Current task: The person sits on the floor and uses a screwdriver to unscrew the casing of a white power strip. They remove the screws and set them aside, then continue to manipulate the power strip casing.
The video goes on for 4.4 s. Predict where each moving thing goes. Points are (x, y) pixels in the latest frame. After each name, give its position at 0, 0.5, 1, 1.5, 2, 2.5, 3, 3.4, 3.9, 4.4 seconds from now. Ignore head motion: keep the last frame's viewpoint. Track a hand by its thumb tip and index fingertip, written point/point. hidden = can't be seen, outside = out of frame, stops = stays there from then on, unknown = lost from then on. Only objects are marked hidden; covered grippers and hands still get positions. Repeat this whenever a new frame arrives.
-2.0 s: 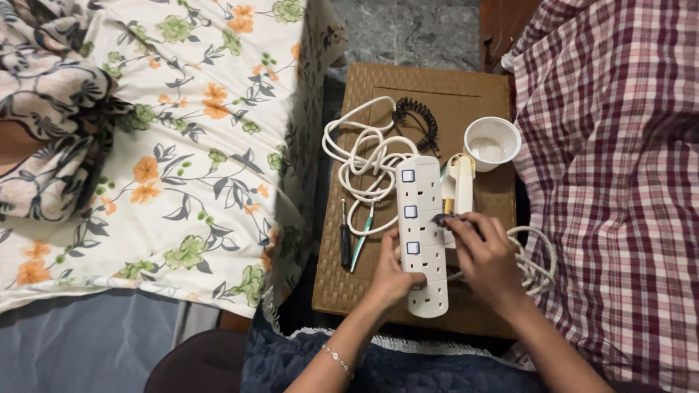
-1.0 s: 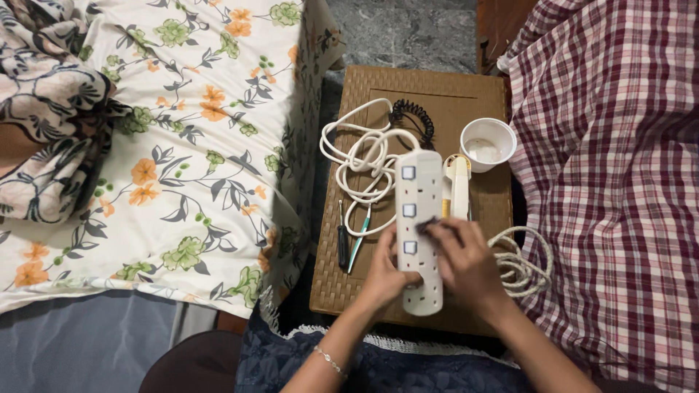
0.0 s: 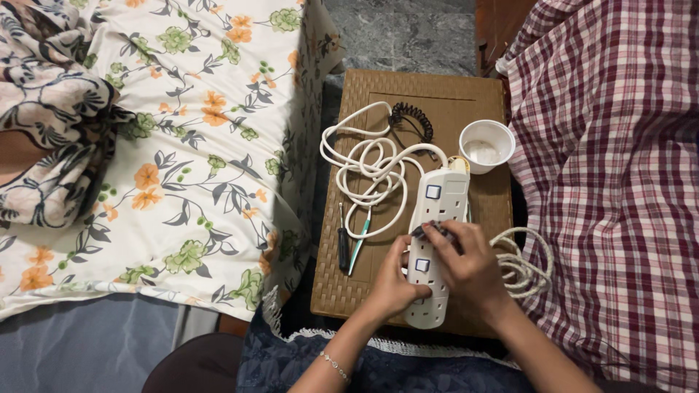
white power strip: (436, 249) (441, 258) (442, 262) (440, 268) (414, 255) (419, 262) (419, 264) (424, 269) (437, 272) (435, 262)
small dark patterned cloth: (430, 230) (442, 225) (456, 217) (462, 217) (445, 212) (456, 207) (458, 209) (446, 219) (452, 218) (431, 234)
left hand: (431, 292)/(421, 242) (441, 301)/(428, 255) (441, 304)/(430, 258) (439, 301)/(428, 257) (416, 291)/(405, 257) (424, 295)/(411, 256) (421, 298)/(412, 256) (425, 301)/(410, 251) (437, 304)/(425, 263) (437, 293)/(421, 244)
right hand: (443, 249)/(435, 223) (448, 243)/(440, 221) (462, 232)/(453, 209) (459, 235)/(453, 210) (443, 232)/(438, 210) (447, 223)/(448, 201) (458, 222)/(453, 202) (450, 232)/(447, 214) (456, 231)/(453, 213) (439, 245)/(436, 227)

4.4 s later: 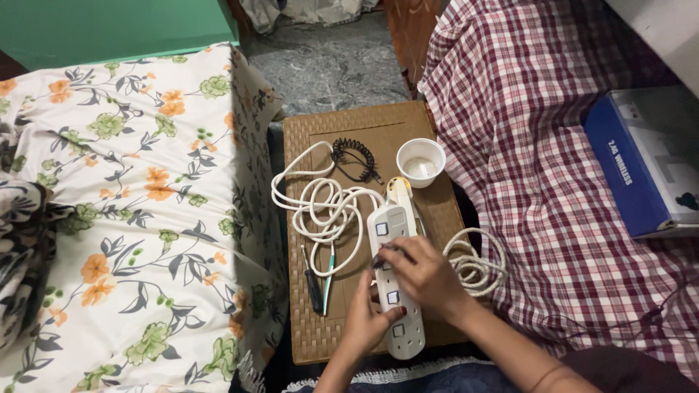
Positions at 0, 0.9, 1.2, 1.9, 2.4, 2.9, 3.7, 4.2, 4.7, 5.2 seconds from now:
white power strip: (396, 282) (390, 273) (392, 271) (387, 266) (382, 263) (369, 256) (347, 247) (345, 242) (376, 221) (338, 245)
small dark patterned cloth: (384, 257) (383, 257) (399, 244) (380, 269) (377, 273) (381, 274) (396, 295) (405, 307) (403, 323) (401, 342)
left hand: (405, 312)/(381, 267) (396, 300)/(379, 263) (397, 297)/(379, 262) (387, 288)/(367, 255) (380, 285)/(361, 254) (368, 276)/(349, 249) (349, 266)/(324, 242) (345, 260)/(326, 237) (364, 265)/(346, 236) (360, 269)/(349, 249)
right hand: (394, 265)/(387, 249) (395, 265)/(388, 247) (405, 251)/(400, 236) (393, 279)/(384, 258) (396, 283)/(384, 263) (398, 290)/(385, 270) (414, 284)/(403, 273) (389, 281)/(379, 276) (403, 271)/(404, 254) (382, 321)/(380, 282)

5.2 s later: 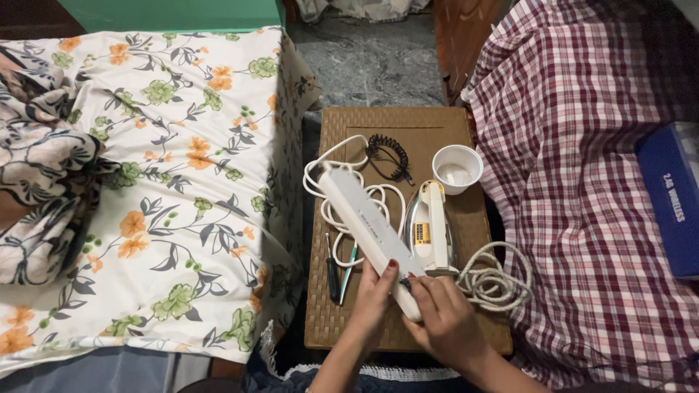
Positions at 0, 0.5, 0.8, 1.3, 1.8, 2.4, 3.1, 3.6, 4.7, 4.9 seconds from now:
white power strip: (374, 238) (417, 235) (389, 236) (366, 247) (368, 239) (366, 246) (403, 253) (399, 254) (369, 243) (368, 242)
small dark patterned cloth: (428, 341) (426, 363) (406, 329) (406, 284) (387, 303) (383, 284) (412, 268) (405, 266) (397, 288) (396, 288)
left hand: (394, 264)/(381, 244) (423, 335)/(419, 271) (400, 301)/(399, 259) (370, 267)/(385, 257) (375, 274)/(375, 244) (356, 256)/(378, 252) (406, 292)/(402, 256) (398, 286)/(400, 257) (389, 267)/(380, 244) (387, 268)/(379, 244)
right hand: (410, 319)/(414, 279) (425, 341)/(437, 351) (398, 342)/(411, 325) (415, 293)/(409, 274) (406, 314)/(390, 296) (399, 304)/(384, 284) (422, 284)/(414, 254) (416, 283)/(406, 255) (411, 310)/(398, 279) (409, 309)/(397, 276)

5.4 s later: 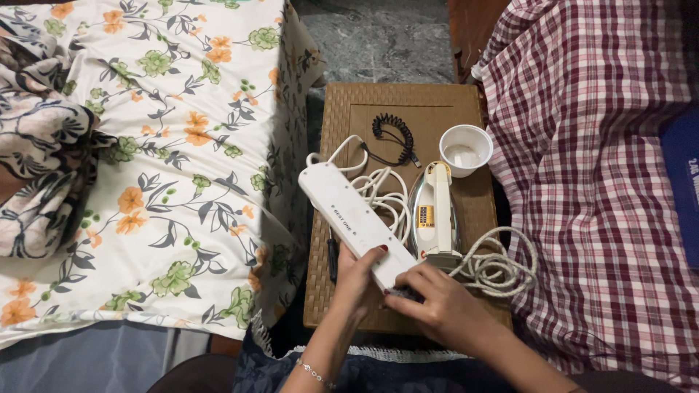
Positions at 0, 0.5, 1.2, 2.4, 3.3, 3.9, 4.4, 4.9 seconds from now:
white power strip: (363, 228) (349, 229) (354, 229) (374, 228) (395, 230) (416, 240) (423, 247) (423, 250)
small dark patterned cloth: (405, 293) (404, 283) (434, 259) (409, 257) (418, 241) (432, 233) (446, 228) (447, 230)
left hand: (383, 250)/(368, 229) (369, 245)/(353, 225) (379, 257)/(357, 225) (393, 264)/(372, 226) (405, 285)/(388, 232) (411, 292)/(403, 243) (411, 296)/(404, 249) (408, 294)/(399, 252)
right hand: (411, 314)/(389, 298) (402, 297)/(392, 286) (423, 256)/(421, 240) (418, 271)/(410, 251) (421, 270)/(408, 244) (435, 244)/(434, 225) (443, 244)/(436, 225) (443, 240)/(432, 224)

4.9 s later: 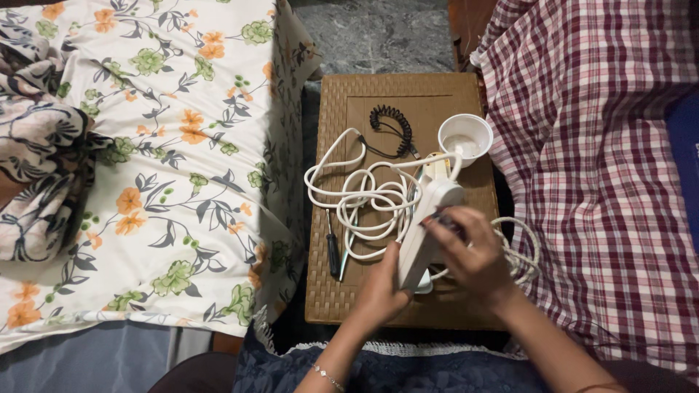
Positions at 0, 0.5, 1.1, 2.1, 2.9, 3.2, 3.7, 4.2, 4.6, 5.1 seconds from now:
white power strip: (424, 245) (422, 243) (428, 240) (425, 236) (417, 240) (422, 241) (416, 238) (415, 236) (406, 234) (403, 232)
small dark patterned cloth: (447, 224) (437, 229) (472, 208) (450, 230) (417, 214) (424, 229) (417, 230) (424, 227) (410, 237) (416, 232)
left hand: (409, 290)/(399, 248) (406, 293)/(397, 254) (402, 291)/(396, 252) (405, 285)/(396, 242) (416, 281)/(407, 241) (420, 285)/(409, 243) (416, 281)/(404, 238) (416, 279)/(406, 238) (411, 273)/(398, 233) (407, 268)/(395, 231)
right hand: (443, 235)/(431, 218) (436, 241)/(425, 224) (464, 224)/(455, 202) (447, 224)/(445, 209) (421, 256)/(414, 219) (439, 241)/(424, 211) (425, 248)/(414, 221) (434, 237)/(426, 214) (417, 254)/(408, 231) (427, 246)/(416, 222)

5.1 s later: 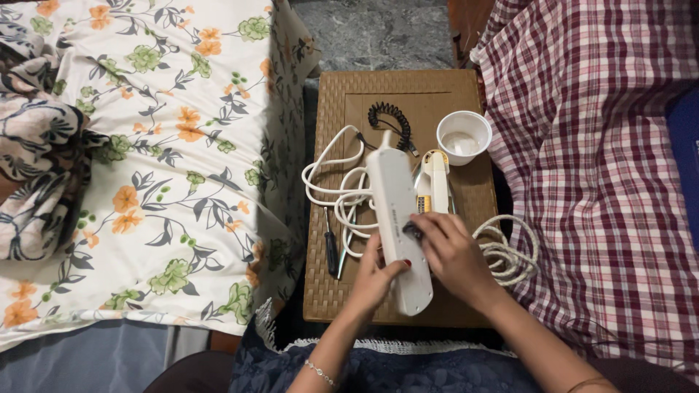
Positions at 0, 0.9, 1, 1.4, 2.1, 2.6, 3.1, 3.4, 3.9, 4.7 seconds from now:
white power strip: (400, 229) (403, 228) (404, 229) (421, 231) (429, 234) (409, 236) (371, 217) (355, 213) (366, 207) (360, 214)
small dark patterned cloth: (413, 229) (415, 225) (419, 233) (437, 218) (479, 204) (445, 218) (412, 249) (412, 246) (397, 251) (385, 277)
left hand: (404, 265)/(392, 228) (407, 270)/(394, 229) (407, 273)/(396, 233) (409, 280)/(404, 246) (399, 277)/(399, 243) (395, 274)/(398, 235) (376, 255)/(368, 218) (370, 246)/(357, 212) (369, 234)/(372, 214) (350, 227)/(376, 216)
right hand: (424, 243)/(413, 219) (419, 248)/(407, 225) (417, 252)/(404, 229) (436, 235)/(428, 214) (477, 204)/(479, 184) (442, 223)/(441, 205) (407, 251)/(408, 233) (409, 250)/(407, 235) (396, 270)/(388, 246) (388, 296)/(375, 279)

